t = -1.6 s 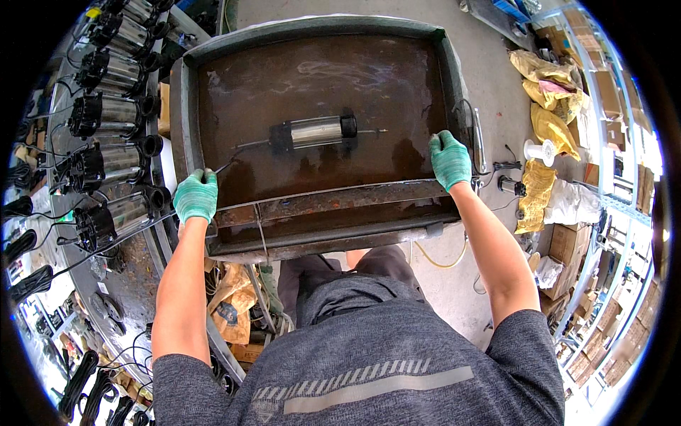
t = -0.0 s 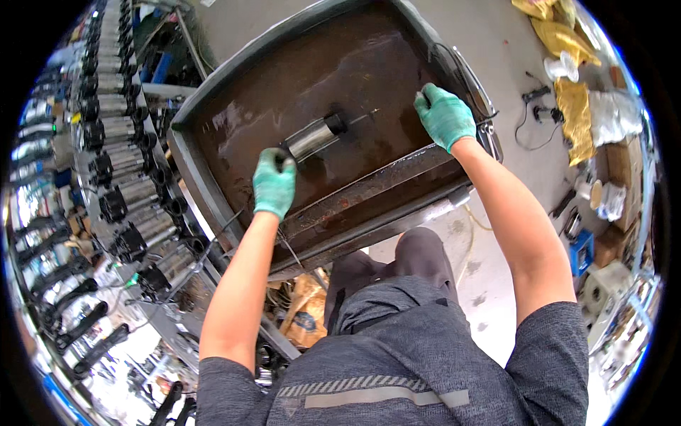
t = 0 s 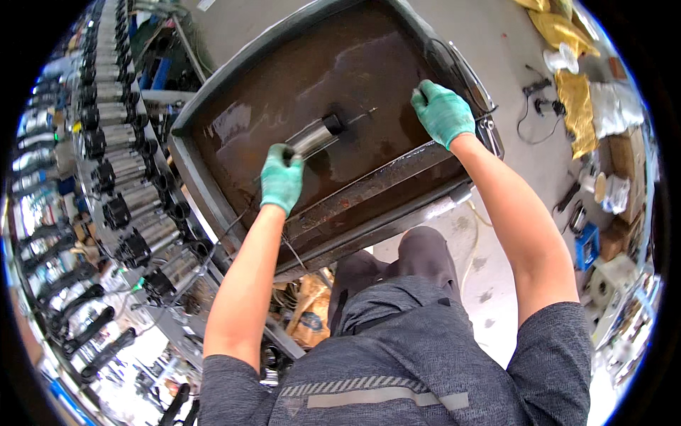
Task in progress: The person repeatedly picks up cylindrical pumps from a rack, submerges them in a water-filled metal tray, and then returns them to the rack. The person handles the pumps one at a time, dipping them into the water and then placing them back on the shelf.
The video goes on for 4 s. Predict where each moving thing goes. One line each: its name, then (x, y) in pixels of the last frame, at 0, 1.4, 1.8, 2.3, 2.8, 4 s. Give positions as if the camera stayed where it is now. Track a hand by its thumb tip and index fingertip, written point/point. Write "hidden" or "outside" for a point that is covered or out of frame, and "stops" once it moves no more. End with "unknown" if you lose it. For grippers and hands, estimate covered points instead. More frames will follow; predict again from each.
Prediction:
steel and black cylindrical pump: (311, 140) (315, 153) (317, 156) (317, 157) (315, 154) (318, 242)
T-handle metal fitting with air valve: (362, 115) (351, 145) (350, 150) (350, 151) (345, 152) (385, 207)
T-handle metal plug rod: hidden hidden hidden hidden (274, 156) (262, 293)
left hand: (296, 157)/(289, 153) (299, 154)/(295, 158) (299, 158)/(295, 163) (300, 157)/(296, 162) (290, 159)/(283, 168) (373, 242)/(365, 249)
right hand: (416, 92)/(424, 94) (411, 97)/(417, 94) (411, 95)/(416, 93) (410, 96)/(416, 93) (410, 94)/(417, 96) (406, 207)/(393, 201)

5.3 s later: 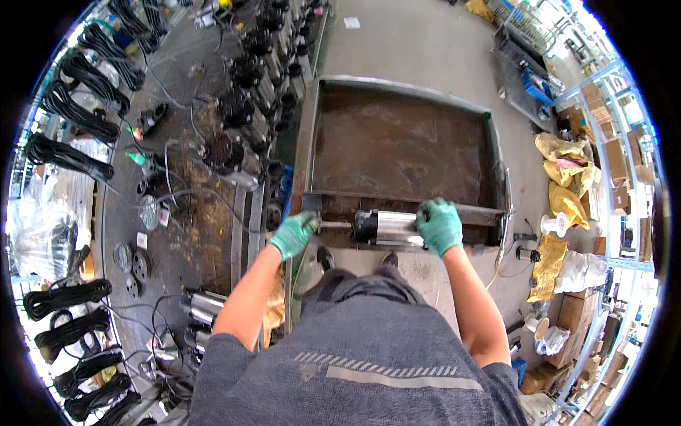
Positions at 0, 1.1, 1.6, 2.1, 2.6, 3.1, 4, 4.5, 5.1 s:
T-handle metal fitting with air valve: hidden (458, 236) (457, 236) (459, 238) hidden hidden hidden (443, 235) (440, 234)
T-handle metal plug rod: (334, 225) (331, 223) (331, 224) (332, 225) (330, 224) (333, 225) (304, 202) stops
left hand: (317, 222)/(314, 214) (316, 215)/(317, 221) (318, 221)/(319, 217) (316, 234)/(321, 219) (315, 210)/(319, 216) (320, 216)/(321, 221) (297, 198)/(301, 214) (363, 241)/(352, 219) (367, 238)/(352, 223)
right hand: (421, 215)/(424, 212) (417, 209)/(421, 210) (418, 210)/(421, 210) (419, 211)/(422, 212) (419, 209)/(422, 211) (422, 210)/(426, 210) (422, 210)/(425, 210) (452, 218)/(454, 227) (438, 235)/(439, 240)

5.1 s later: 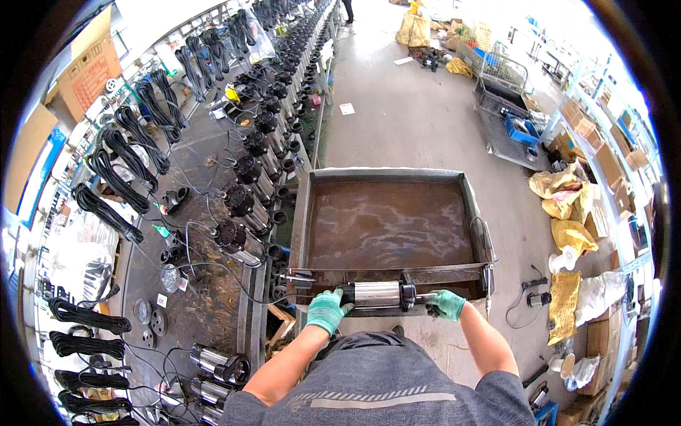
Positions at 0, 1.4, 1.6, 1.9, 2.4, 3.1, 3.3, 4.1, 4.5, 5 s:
steel and black cylindrical pump: (376, 294) (378, 294) (378, 294) (378, 294) (408, 289) (423, 284) (415, 286) (405, 288) (237, 320) (228, 330)
T-handle metal fitting with air valve: (425, 296) (432, 295) (431, 297) (426, 296) (488, 285) stops
left hand: (352, 306)/(339, 294) (304, 298)/(298, 297) (276, 299)/(280, 304) (262, 289)/(270, 293) (273, 277)/(283, 301) (320, 277)/(334, 304) (323, 283)/(338, 309) (263, 289)/(284, 302) (142, 315)/(160, 323) (182, 319)/(184, 328)
right hand: (423, 298)/(426, 301) (433, 299)/(425, 293) (429, 303)/(421, 297) (437, 290)/(433, 281) (488, 289)/(491, 284) (446, 292)/(448, 287) (439, 288)/(442, 284) (442, 282)/(434, 268) (276, 318)/(273, 315) (246, 331)/(242, 322)

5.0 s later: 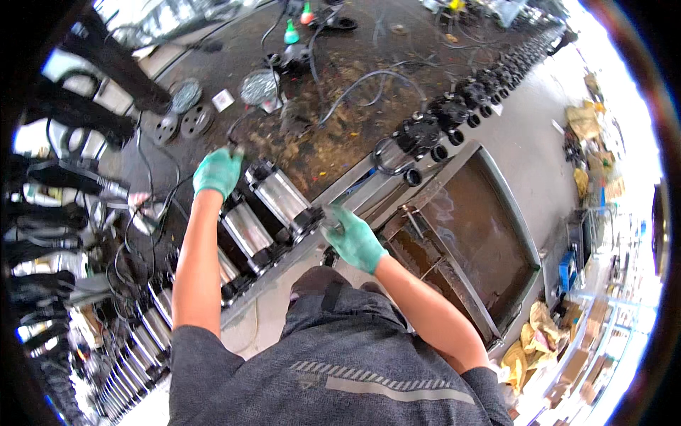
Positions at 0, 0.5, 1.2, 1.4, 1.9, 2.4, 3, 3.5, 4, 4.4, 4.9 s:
steel and black cylindrical pump: (281, 197) (268, 190) stops
steel and black cylindrical pump: (406, 144) (408, 143) (423, 268) (429, 285) (435, 284) (428, 273) (426, 271) stops
T-handle metal fitting with air valve: (491, 347) (491, 347) (491, 347) (491, 347) (491, 347) (482, 348) (474, 327) (461, 317) (450, 308) (463, 318) (458, 315)
left hand: (242, 147)/(229, 156) (422, 104)/(421, 109) (444, 214)/(431, 244) (412, 233)/(407, 246) (403, 233)/(391, 237) (417, 271)/(413, 246) (414, 270)/(410, 245) (414, 269)/(412, 246) (411, 267)/(408, 243) stops
right hand: (325, 230)/(325, 215) (432, 293)/(428, 287) (441, 301)/(445, 283) (459, 316)/(462, 304) (467, 305)/(477, 297) (472, 353)/(473, 357) (473, 336)/(473, 330) (461, 319)/(461, 313) (458, 309)/(454, 308) (470, 320)/(457, 321) (472, 314)/(460, 313)

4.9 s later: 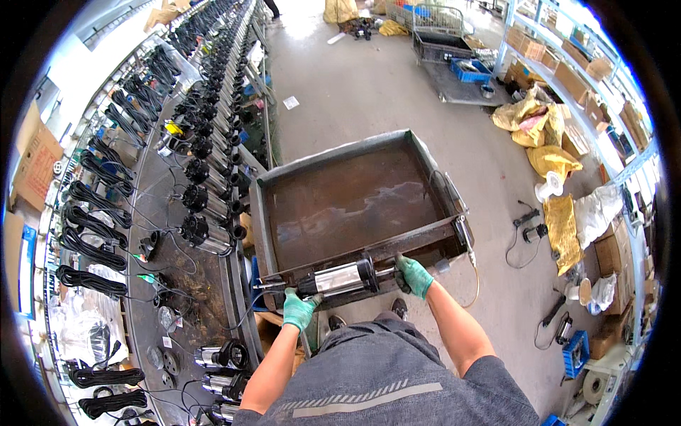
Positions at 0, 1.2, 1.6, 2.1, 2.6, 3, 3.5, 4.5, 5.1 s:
air inflator gun with hose: (467, 237) (467, 237) (467, 237) (467, 237) (467, 237) (468, 236) (453, 252) (417, 286) (469, 253)
right hand: (396, 254)/(390, 265) (401, 270)/(392, 260) (392, 265)/(389, 268) (392, 273)/(389, 257) (393, 279)/(384, 262) (461, 250)/(474, 243) (432, 233)/(434, 231) (405, 260)/(401, 264) (456, 235)/(456, 232)

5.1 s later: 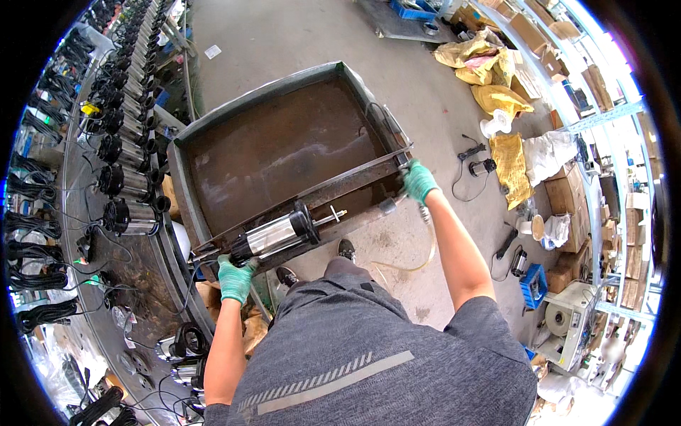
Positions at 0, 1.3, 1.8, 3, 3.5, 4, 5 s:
T-handle metal plug rod: (205, 255) (213, 251) (227, 258) stops
air inflator gun with hose: (416, 192) (387, 181) stops
left hand: (254, 262)/(234, 255) (199, 252)/(201, 253) (209, 262)/(213, 263) (229, 266)/(224, 249) (220, 263)/(225, 253) (229, 266)/(226, 270) (222, 261)/(226, 259)
right hand: (400, 172)/(400, 168) (292, 200)/(296, 197) (295, 199)/(300, 196) (294, 201)/(299, 200) stops

